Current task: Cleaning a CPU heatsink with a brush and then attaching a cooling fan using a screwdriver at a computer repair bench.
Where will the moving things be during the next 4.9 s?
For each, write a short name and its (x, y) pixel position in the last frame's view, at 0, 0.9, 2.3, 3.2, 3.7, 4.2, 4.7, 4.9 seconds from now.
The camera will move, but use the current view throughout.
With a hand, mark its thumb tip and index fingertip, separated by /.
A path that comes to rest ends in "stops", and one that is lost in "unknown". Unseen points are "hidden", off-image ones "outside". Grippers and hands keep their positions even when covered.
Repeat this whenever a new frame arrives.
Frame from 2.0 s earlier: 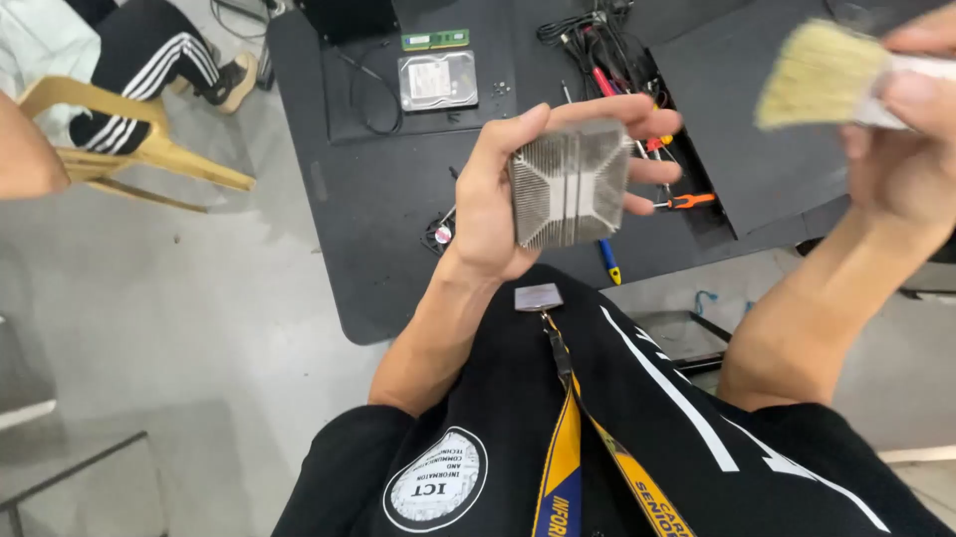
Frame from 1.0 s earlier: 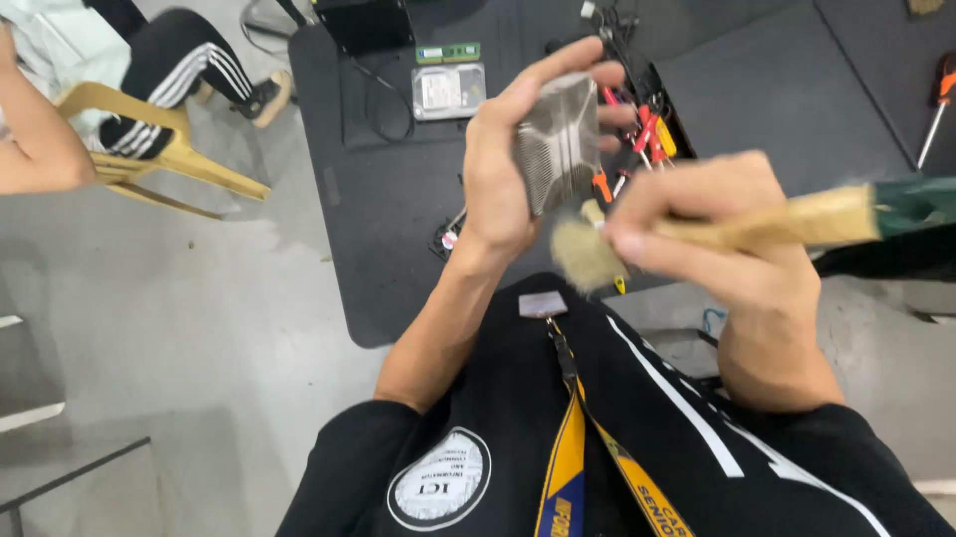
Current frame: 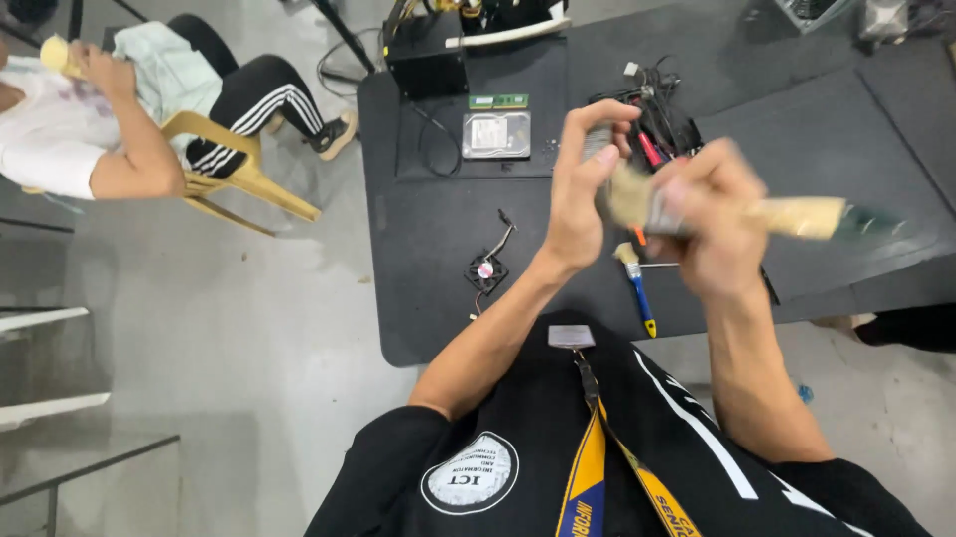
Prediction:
square finned metal heatsink: (600, 157) (621, 200) (574, 235) (527, 242) (548, 234) (593, 233) (574, 220) (557, 223)
wooden paintbrush with green tip: (747, 213) (719, 217) (675, 236) (593, 231) (672, 214) (687, 194) (638, 207) (647, 189)
left hand: (608, 146)/(631, 108) (645, 186)/(604, 162) (560, 235)/(605, 188) (509, 221)/(549, 212) (534, 214)/(577, 207) (577, 208)/(603, 201) (561, 188)/(589, 185) (549, 186)/(576, 185)
right hand: (670, 192)/(670, 195) (634, 214)/(679, 198) (603, 240)/(600, 243) (552, 236)/(556, 221) (622, 204)/(630, 180) (641, 201)/(643, 178) (593, 229)/(585, 211) (601, 199)/(595, 181)

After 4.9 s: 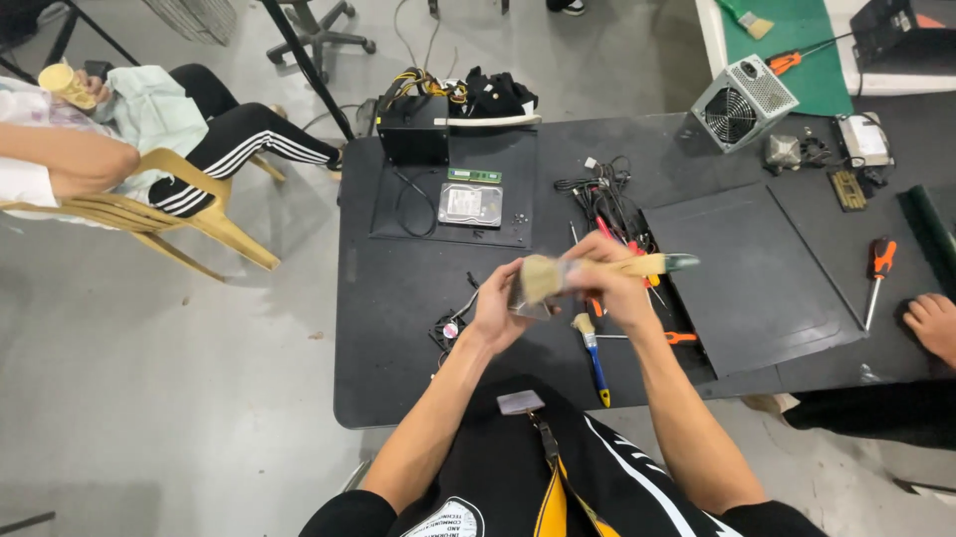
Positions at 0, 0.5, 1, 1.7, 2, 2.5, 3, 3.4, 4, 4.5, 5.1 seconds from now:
square finned metal heatsink: (527, 294) (523, 289) (522, 291) (502, 314) (502, 307) (506, 313) (514, 319) (530, 299) (537, 309) (526, 314) (543, 317)
wooden paintbrush with green tip: (608, 270) (602, 264) (584, 267) (560, 297) (542, 304) (632, 272) (572, 312) (599, 286) (606, 293) (600, 299) (662, 310)
left hand: (522, 260)/(546, 261) (506, 257)/(538, 254) (503, 266)/(536, 253) (486, 296)/(513, 278) (488, 285)/(521, 265) (489, 292)/(521, 278) (527, 299)/(507, 282) (513, 268)/(534, 265) (528, 272)/(548, 280) (528, 282)/(530, 277) (554, 294)/(567, 283)
right hand: (568, 275)/(563, 259) (562, 264)/(562, 248) (550, 267)/(552, 254) (525, 315)/(520, 299) (521, 320)/(518, 303) (607, 256)/(615, 239) (528, 323)/(560, 304) (569, 270)/(588, 271) (576, 284)/(583, 275) (595, 274)/(584, 289) (656, 277)/(645, 301)

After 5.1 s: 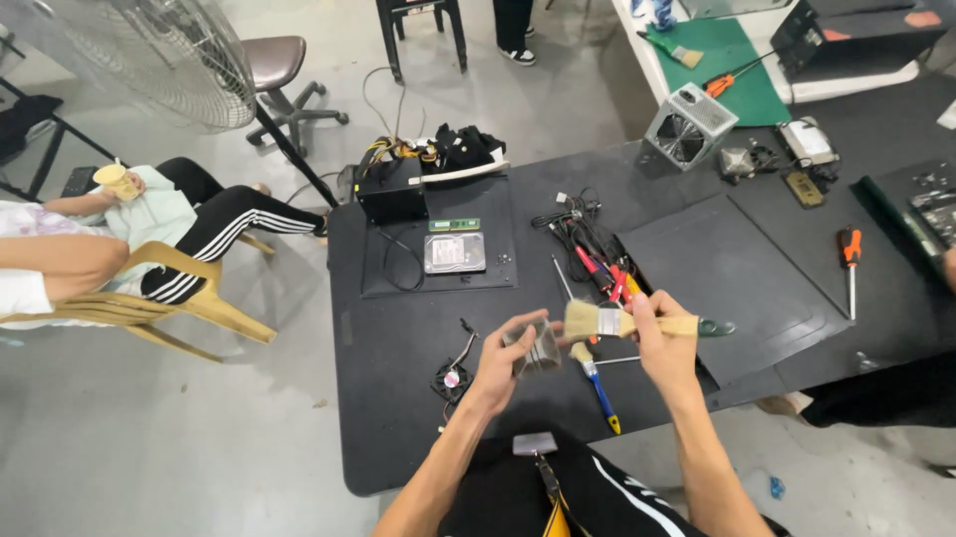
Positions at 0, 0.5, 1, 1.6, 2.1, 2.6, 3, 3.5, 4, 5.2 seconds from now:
square finned metal heatsink: (533, 348) (510, 319) (509, 303) (520, 333) (509, 310) (483, 274) (451, 295) (407, 409) (388, 356) (499, 286)
wooden paintbrush with green tip: (645, 324) (641, 291) (628, 305) (695, 334) (581, 298) (536, 313) (472, 344) (535, 356) stops
metal heatsink retention clip with black lever: (468, 342) (468, 342) (468, 342) (468, 342) (468, 342) (468, 342) (468, 342) (468, 342) hidden (511, 268)
left hand: (540, 324)/(551, 311) (521, 308)/(531, 281) (520, 298)/(528, 255) (493, 305)/(534, 288) (486, 279)/(520, 271) (462, 254)/(484, 227) (436, 276)/(448, 260) (389, 390)/(403, 384) (353, 336)/(396, 320) (506, 263)/(516, 255)
right hand: (634, 293)/(628, 318) (617, 286)/(620, 294) (585, 302)/(586, 307) (559, 328)/(575, 343) (537, 282)/(555, 304) (539, 283)/(552, 302) (477, 336)/(487, 353) (533, 352)/(536, 365) (472, 351)/(468, 351) (524, 297)/(539, 274)

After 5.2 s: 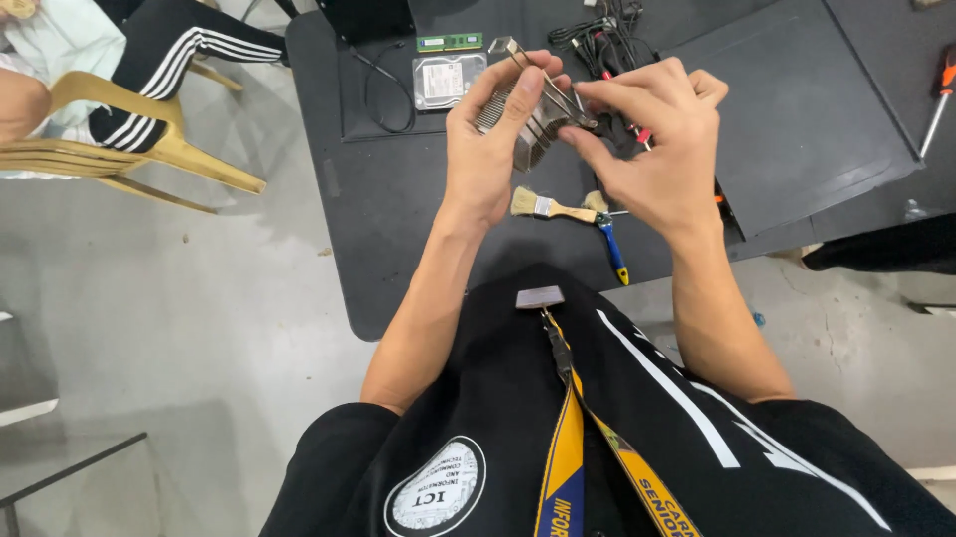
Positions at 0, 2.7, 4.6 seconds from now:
square finned metal heatsink: (523, 113) (547, 98) (540, 100)
left hand: (536, 76)/(550, 64) (555, 91)/(550, 49) (510, 68)/(529, 54)
right hand: (555, 130)/(578, 95) (569, 183)/(607, 31) unknown

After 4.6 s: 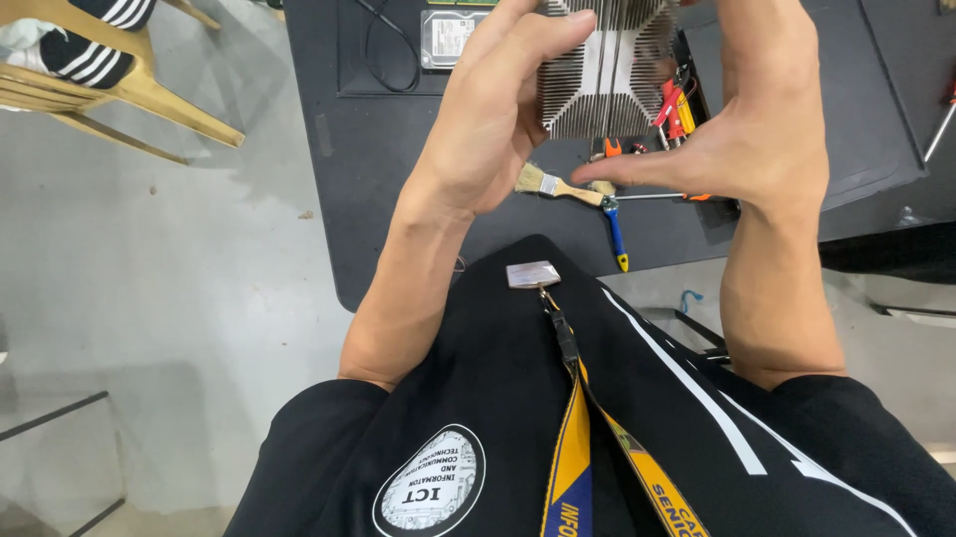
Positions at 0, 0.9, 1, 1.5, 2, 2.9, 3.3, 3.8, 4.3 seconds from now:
square finned metal heatsink: (606, 63) (624, 81) (625, 82) (641, 105) (417, 123) (406, 135) (593, 86) (637, 79) (593, 52)
black cooling fan with wires: hidden hidden hidden hidden (426, 194) (522, 140) (720, 97) outside outside
metal heatsink retention clip with black lever: (608, 63) (655, 65) (657, 66) (646, 94) (421, 125) (405, 133) (595, 86) (639, 79) (597, 53)
left hand: (580, 19)/(599, 6) (631, 111)/outside (633, 117)/outside (648, 127)/outside (431, 123)/(394, 74) (421, 141)/(387, 84) (604, 95)/(581, 15) (654, 65)/(649, 15) (601, 47)/outside

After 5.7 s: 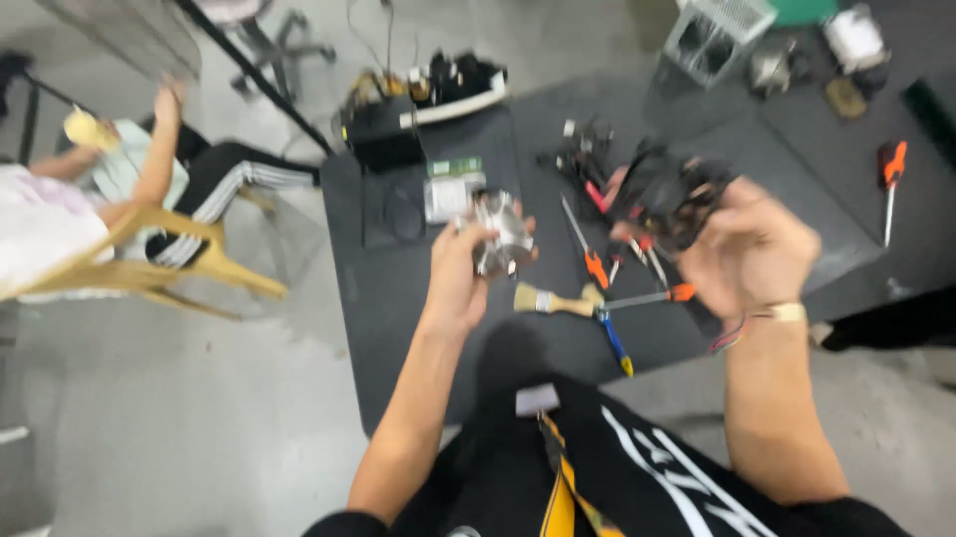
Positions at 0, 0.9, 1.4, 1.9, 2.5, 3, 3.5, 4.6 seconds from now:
square finned metal heatsink: (500, 233) (448, 269) (432, 235) (482, 196) (472, 206) (475, 225) (465, 279) (524, 260)
black cooling fan with wires: (669, 194) (586, 212) (554, 227) (431, 234) (437, 241) (415, 266) (408, 316) (488, 304)
metal heatsink retention clip with black lever: (500, 233) (450, 267) (434, 234) hidden hidden (482, 214) (463, 286) (544, 252)
left hand: (496, 229)/(503, 199) (446, 264)/(437, 244) (427, 231)/(420, 208) (451, 201)/(468, 169) (446, 221)/(461, 182) (521, 248)/(458, 202) (511, 314)/(455, 255) (542, 310)/(487, 227)
right hand: (725, 219)/(674, 167) (598, 210)/(598, 185) (590, 226)/(602, 163) (472, 230)/(501, 163) (477, 236)/(491, 178) (488, 271)/(524, 185) (515, 302)/(525, 264) (555, 274)/(599, 225)

